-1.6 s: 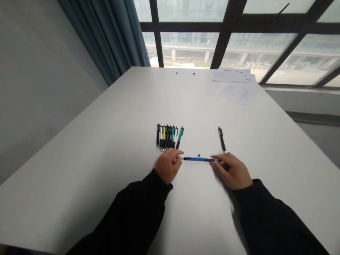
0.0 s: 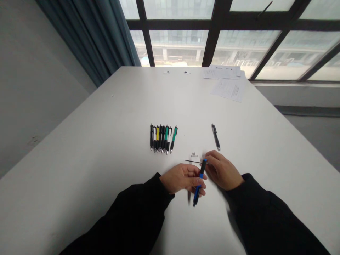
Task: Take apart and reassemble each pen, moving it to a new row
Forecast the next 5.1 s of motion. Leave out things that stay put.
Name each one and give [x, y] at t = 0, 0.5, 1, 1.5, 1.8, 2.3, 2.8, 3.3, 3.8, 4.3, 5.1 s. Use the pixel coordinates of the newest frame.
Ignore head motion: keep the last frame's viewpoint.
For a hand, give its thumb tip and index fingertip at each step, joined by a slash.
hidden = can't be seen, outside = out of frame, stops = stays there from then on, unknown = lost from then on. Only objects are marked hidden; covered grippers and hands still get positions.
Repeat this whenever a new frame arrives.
thin ink refill of blue pen: [195, 161] [206, 152] [220, 156] [219, 156] [214, 160] hidden hidden hidden hidden hidden hidden
small spring of blue pen: [194, 156] [194, 156] [194, 156] [194, 156] [194, 156] [194, 156] [194, 156] [194, 157] [202, 156] [209, 157] [210, 158]
right hand: [206, 163]/[203, 165] [212, 160]/[211, 160] [230, 149]/[226, 150] [228, 148]/[225, 149] [215, 156]/[213, 155] [211, 161]/[210, 164] [208, 162]/[206, 162] [198, 159]/[196, 156] [202, 156]/[203, 157] [213, 153]/[211, 156] [211, 155]/[212, 158]

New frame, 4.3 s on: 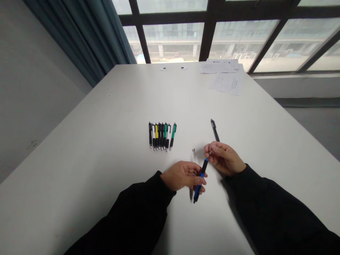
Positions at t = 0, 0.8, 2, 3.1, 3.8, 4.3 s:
silver cone tip of blue pen: [193, 150] [193, 150] [193, 150] [193, 150] [193, 150] [206, 149]
right hand: [212, 148]/[211, 151] [211, 150]/[212, 153] [207, 159]/[204, 157] [208, 159]/[206, 159] [201, 155]/[198, 152] [206, 151]/[204, 150]

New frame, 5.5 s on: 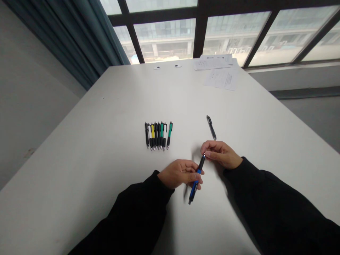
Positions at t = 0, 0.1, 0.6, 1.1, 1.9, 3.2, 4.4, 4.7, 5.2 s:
blue pen barrel with black grip: [197, 179] [196, 179] [194, 180] [194, 181] [193, 181] [184, 160] [205, 130] [208, 128] [209, 128]
left hand: [203, 177]/[202, 175] [203, 177]/[201, 175] [200, 175]/[200, 177] [201, 177]/[199, 177] [202, 175]/[199, 177] [184, 150]/[178, 135] [185, 148]/[178, 142] [187, 151]/[183, 148] [184, 151]/[180, 148]
right hand: [205, 154]/[203, 154] [205, 154]/[204, 155] [205, 158]/[204, 157] [204, 151]/[208, 164] [204, 153]/[210, 163] [191, 175]/[189, 180] [209, 145]/[213, 149] [209, 141]/[214, 146] [207, 141]/[214, 148]

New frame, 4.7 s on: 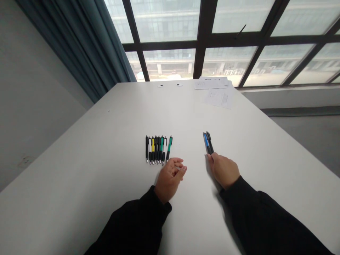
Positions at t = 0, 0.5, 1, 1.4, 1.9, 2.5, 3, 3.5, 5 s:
green pen barrel with black grip: [169, 148] [169, 148] [170, 149] [183, 160] [186, 164] [187, 159] [188, 158] [189, 162] [196, 173]
left hand: [186, 166]/[182, 163] [184, 167]/[180, 163] [170, 161]/[170, 158] [175, 164]/[176, 163] [173, 158]/[169, 157] [170, 156]/[169, 155] [170, 155]/[169, 157] [172, 155]/[173, 166] [190, 176]/[192, 181]
right hand: [208, 156]/[214, 162] [206, 156]/[213, 164] [200, 164]/[209, 172] [201, 163]/[204, 164] [206, 162]/[203, 161] [210, 158]/[209, 157] [210, 159]/[209, 158] [212, 158]/[211, 165] [214, 155]/[212, 164]

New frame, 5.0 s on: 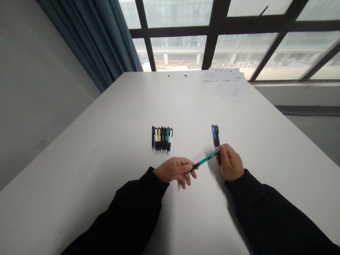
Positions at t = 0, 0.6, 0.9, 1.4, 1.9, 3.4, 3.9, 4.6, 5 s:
green pen barrel with black grip: [203, 161] [181, 164] [180, 170] [181, 169] [181, 168] [177, 163] [178, 164] [173, 159] [175, 160]
left hand: [195, 165]/[196, 171] [200, 171]/[194, 165] [198, 167]/[192, 175] [197, 167]/[196, 176] [197, 166]/[198, 174] [195, 162]/[195, 169] [198, 167]/[198, 165] [195, 164]/[192, 162] [197, 165]/[193, 163]
right hand: [220, 147]/[217, 156] [202, 164]/[205, 176] [201, 165]/[207, 176] [202, 163]/[200, 168] [202, 166]/[201, 164] [200, 168]/[201, 166] [200, 168]/[203, 167] [204, 166]/[200, 164] [201, 168]/[199, 164]

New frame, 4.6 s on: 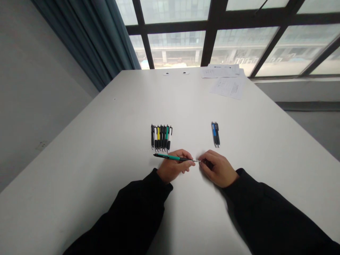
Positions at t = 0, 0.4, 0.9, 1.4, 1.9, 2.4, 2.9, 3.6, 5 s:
left hand: [194, 163]/[191, 161] [196, 164]/[193, 161] [189, 160]/[187, 160] [188, 159]/[187, 159] [189, 159]/[187, 159] [189, 159]/[187, 159] [189, 158]/[187, 159] [193, 160]/[191, 159] [182, 155]/[183, 155]
right hand: [204, 164]/[199, 162] [200, 167]/[198, 163] [205, 166]/[205, 166] [205, 165]/[205, 165] [204, 164]/[204, 164] [203, 163]/[205, 164] [208, 158]/[210, 159] [206, 163]/[205, 164] [212, 164]/[212, 165]

